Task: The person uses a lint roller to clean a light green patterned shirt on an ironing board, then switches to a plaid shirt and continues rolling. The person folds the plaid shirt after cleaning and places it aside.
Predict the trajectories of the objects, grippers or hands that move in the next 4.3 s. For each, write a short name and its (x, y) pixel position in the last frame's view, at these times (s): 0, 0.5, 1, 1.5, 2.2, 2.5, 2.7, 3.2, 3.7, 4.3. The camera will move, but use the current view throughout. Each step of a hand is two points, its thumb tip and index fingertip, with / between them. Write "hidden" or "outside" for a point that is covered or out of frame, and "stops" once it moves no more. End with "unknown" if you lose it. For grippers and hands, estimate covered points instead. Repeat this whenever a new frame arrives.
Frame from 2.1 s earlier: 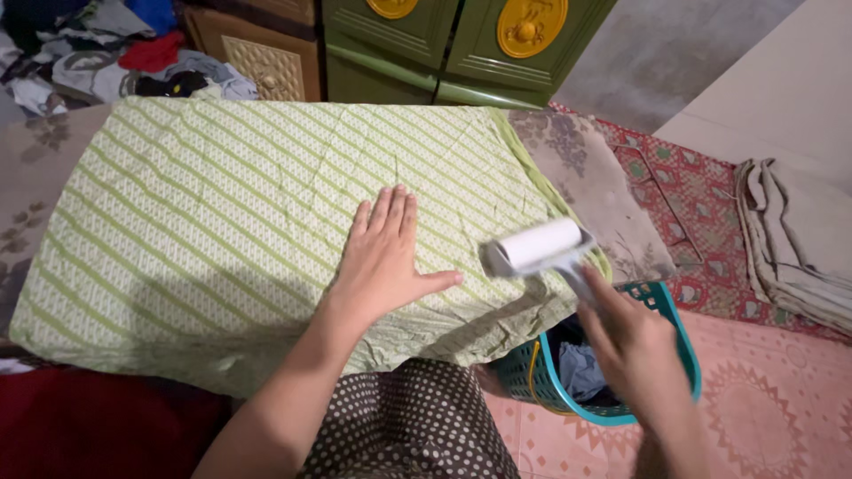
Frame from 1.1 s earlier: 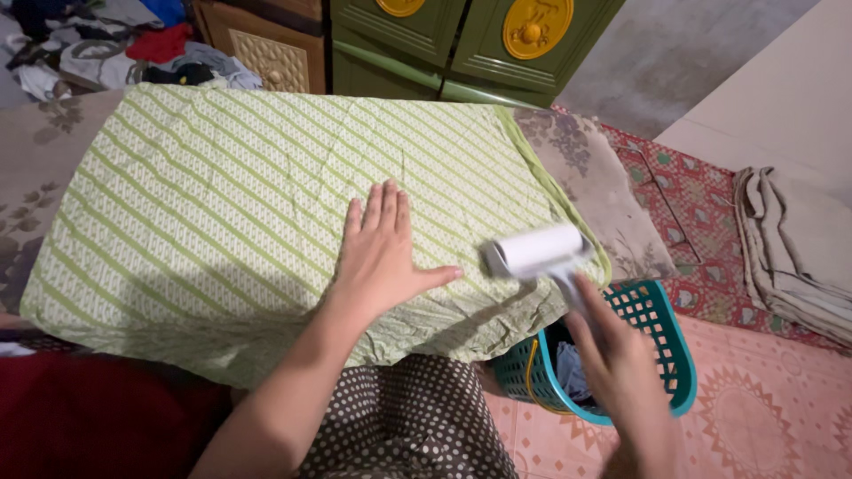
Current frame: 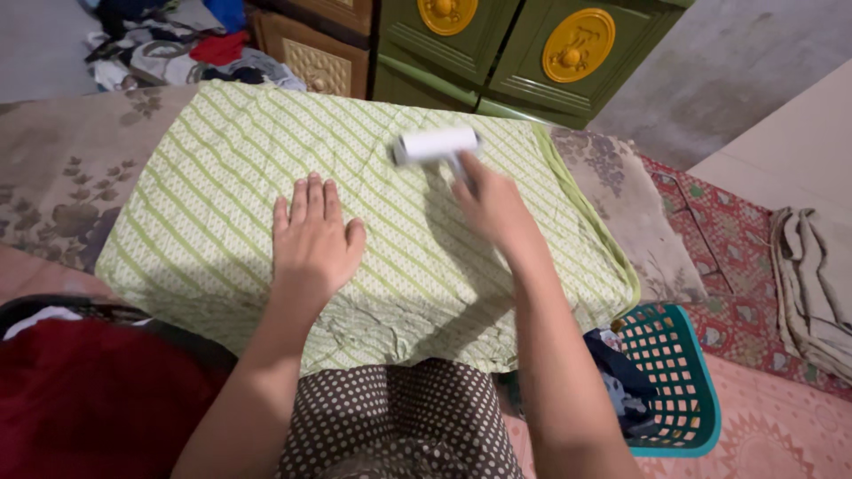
white lint roller: (439, 149) (438, 244) (355, 87) (342, 190) (373, 187) (264, 171) (176, 163) (377, 201) (393, 199) (628, 163)
light green patterned shirt: (367, 226) (367, 226) (367, 226) (373, 233) (369, 238) (371, 237) (366, 240) (359, 243) (372, 230) (393, 229)
left hand: (356, 218)/(325, 177) (345, 216)/(316, 176) (176, 173)/(128, 152) (131, 170)/(118, 175) (130, 173)/(110, 168) (125, 167)/(106, 163) (128, 165)/(110, 160) (126, 170)/(110, 166) (118, 169)/(103, 165) (231, 170)/(194, 176)
right hand: (454, 181)/(458, 147) (456, 308)/(464, 260) (356, 110)/(364, 98) (382, 233)/(373, 193) (435, 203)/(409, 180) (336, 179)/(296, 158) (246, 176)/(207, 151) (444, 197)/(407, 180) (462, 206)/(420, 179) (636, 205)/(663, 175)

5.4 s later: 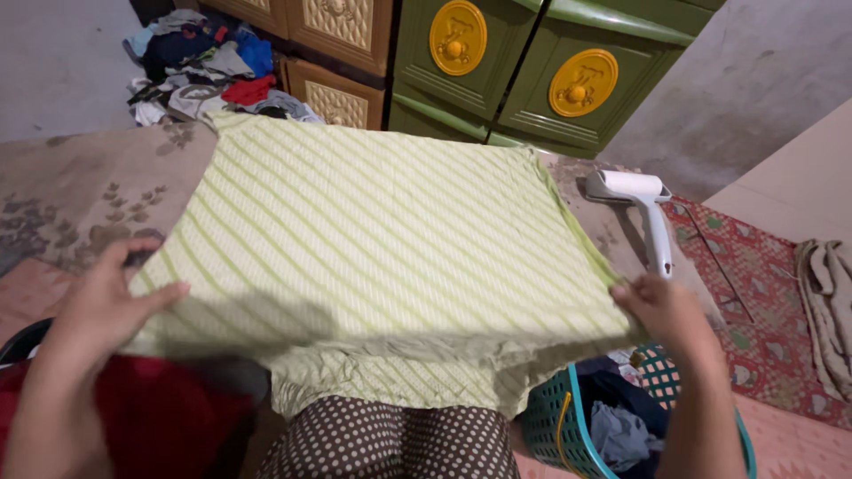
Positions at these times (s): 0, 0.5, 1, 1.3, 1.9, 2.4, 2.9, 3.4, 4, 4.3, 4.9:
white lint roller: (635, 197) (636, 185) (511, 199) (471, 135) (482, 160) (528, 267) (424, 127) (385, 195) (365, 249) (247, 140) (498, 259)
light green patterned shirt: (393, 259) (385, 249) (385, 249) (385, 249) (385, 249) (385, 249) (385, 249) (385, 249) (375, 268) (366, 266) (374, 271)
left hand: (190, 286)/(168, 248) (396, 246)/(380, 197) (459, 259)/(419, 207) (462, 254)/(416, 205) (458, 259)/(412, 210) (336, 227)/(299, 189) (259, 205)/(211, 174) (238, 212)/(203, 182) (200, 210)/(182, 212) (181, 206)/(164, 203) (218, 203)/(188, 195)
right hand: (612, 291)/(626, 298) (643, 229)/(663, 199) (549, 248)/(551, 210) (494, 171)/(500, 133) (508, 202)/(513, 162) (557, 340)/(567, 285) (430, 154)/(440, 119) (421, 250)/(418, 204) (404, 299)/(392, 246) (275, 175)/(261, 132) (578, 286)/(567, 251)

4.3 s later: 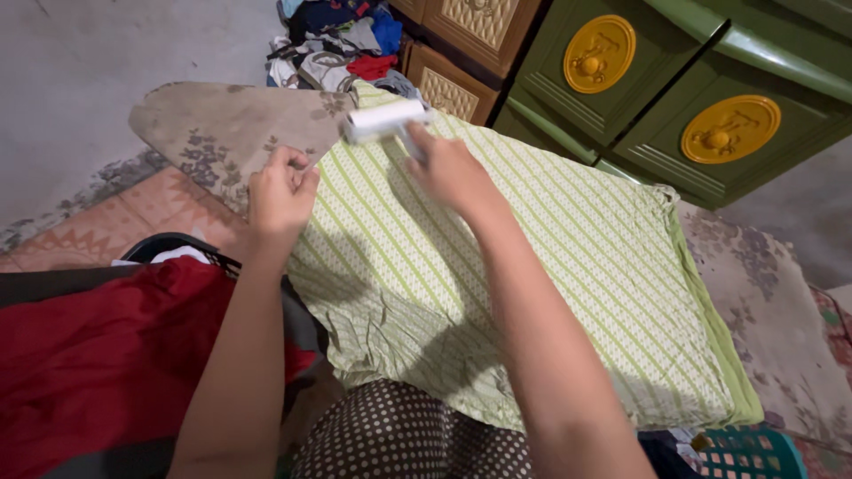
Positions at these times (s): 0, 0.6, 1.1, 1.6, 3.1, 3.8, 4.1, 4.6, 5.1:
white lint roller: (389, 124) (599, 298) (760, 263) (767, 269) (584, 181) (667, 292) (471, 163) (545, 211) (414, 223)
light green patterned shirt: (493, 273) (493, 278) (509, 281) (483, 271) (477, 269) (490, 272) (487, 273) (484, 272) (486, 281)
left hand: (315, 171)/(303, 164) (346, 175)/(323, 162) (367, 183)/(362, 171) (300, 283)/(300, 264) (322, 145)/(307, 149) (318, 134)/(313, 124) (318, 134)/(312, 123) stops
right hand: (406, 162)/(404, 119) (692, 353)/(685, 312) (731, 309)/(759, 302) (706, 418)/(717, 407) (606, 214)/(615, 188) (729, 339)/(712, 306) (512, 182)/(503, 160) (603, 241)/(585, 214) (463, 234)/(447, 217)

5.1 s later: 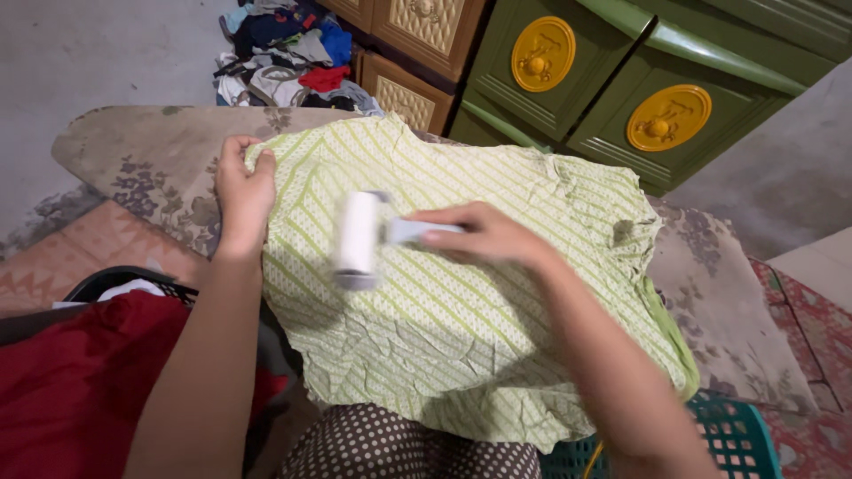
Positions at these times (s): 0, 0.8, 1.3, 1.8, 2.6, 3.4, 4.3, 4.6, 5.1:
white lint roller: (371, 237) (716, 267) (759, 286) (759, 286) (759, 286) (759, 286) (725, 274) (740, 316) (737, 291)
light green patterned shirt: (453, 286) (476, 282) (527, 304) (555, 210) (476, 260) (456, 277) stops
left hand: (267, 153)/(256, 144) (338, 156)/(335, 141) (461, 128)/(481, 128) (539, 181)/(550, 178) (345, 152)/(309, 149) (278, 238)/(261, 219) (326, 152)/(302, 117) (448, 209)/(447, 178) (447, 190)/(439, 155)
right hand: (424, 242)/(408, 226) (752, 301)/(771, 288) (591, 208)/(573, 178) outside (624, 189)/(636, 199) (652, 293)/(692, 276) (701, 266)/(750, 250) (707, 317)/(778, 294) (706, 322)/(702, 301)

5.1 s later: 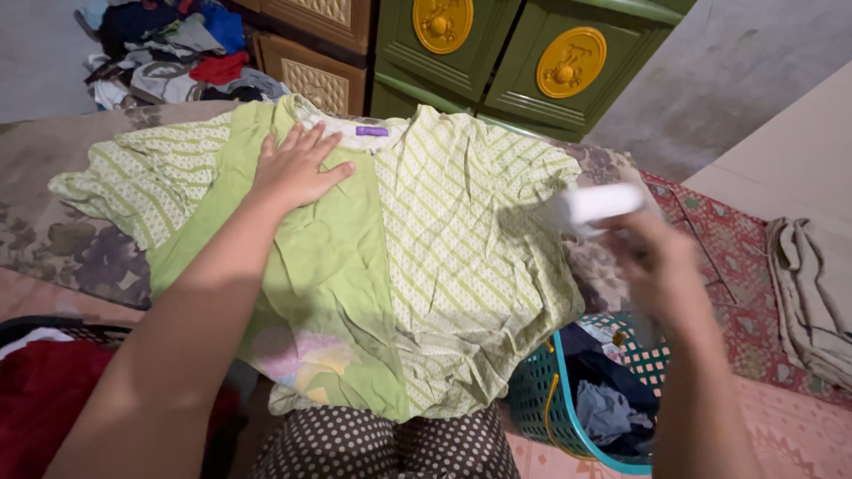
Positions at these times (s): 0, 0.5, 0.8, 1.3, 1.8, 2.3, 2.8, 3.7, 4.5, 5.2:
white lint roller: (602, 212) (403, 125) (476, 200) (498, 150) (578, 211) (416, 188) (558, 218) (240, 151) (146, 215) (294, 212)
right hand: (608, 246)/(602, 227) (412, 148)/(404, 140) (495, 233)/(483, 220) (522, 181)/(521, 153) (612, 245)/(611, 211) (463, 171)/(460, 187) (599, 205)/(615, 223) (302, 154)/(303, 147) (241, 212)/(234, 211) (365, 209)/(361, 205)

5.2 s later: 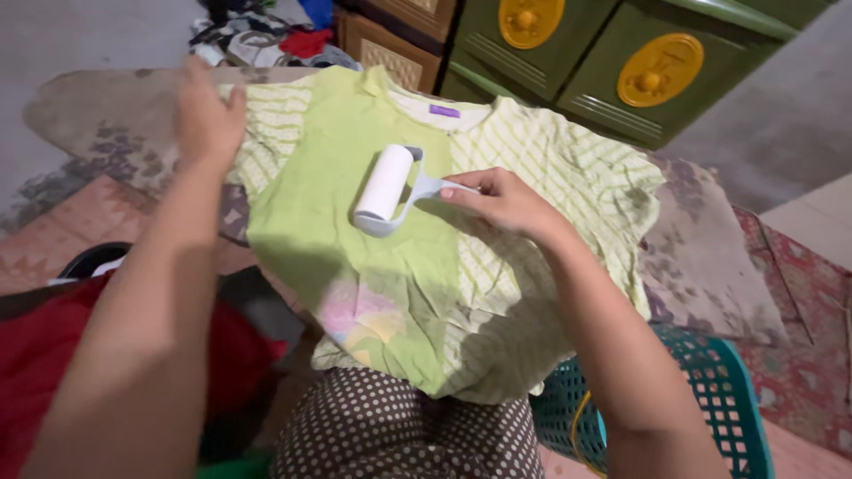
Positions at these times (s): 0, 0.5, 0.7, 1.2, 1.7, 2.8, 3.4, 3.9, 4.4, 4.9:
white lint roller: (397, 189) (732, 211) (709, 225) (724, 232) (724, 232) (724, 232) (724, 232) (746, 220) (603, 179) (648, 235)
light green patterned shirt: (446, 237) (442, 237) (436, 239) (439, 232) (454, 233) (466, 250) (456, 249) (462, 245) stops
left hand: (239, 88)/(204, 63) (276, 218)/(242, 223) (271, 187)/(260, 210) (240, 124)/(254, 79) (318, 133)/(296, 140) (302, 203)/(296, 205) (245, 254)/(252, 246) (458, 221)/(451, 179) (492, 228)/(473, 183) (492, 228)/(470, 180)
right hand: (454, 196)/(446, 192) (760, 249)/(745, 262) (719, 254)/(738, 260) (688, 176)/(678, 184) (602, 211)/(625, 238) (663, 263)/(672, 257) (660, 334)/(674, 324) (731, 249)/(762, 233) (616, 202)/(620, 182) (676, 273)/(680, 244)

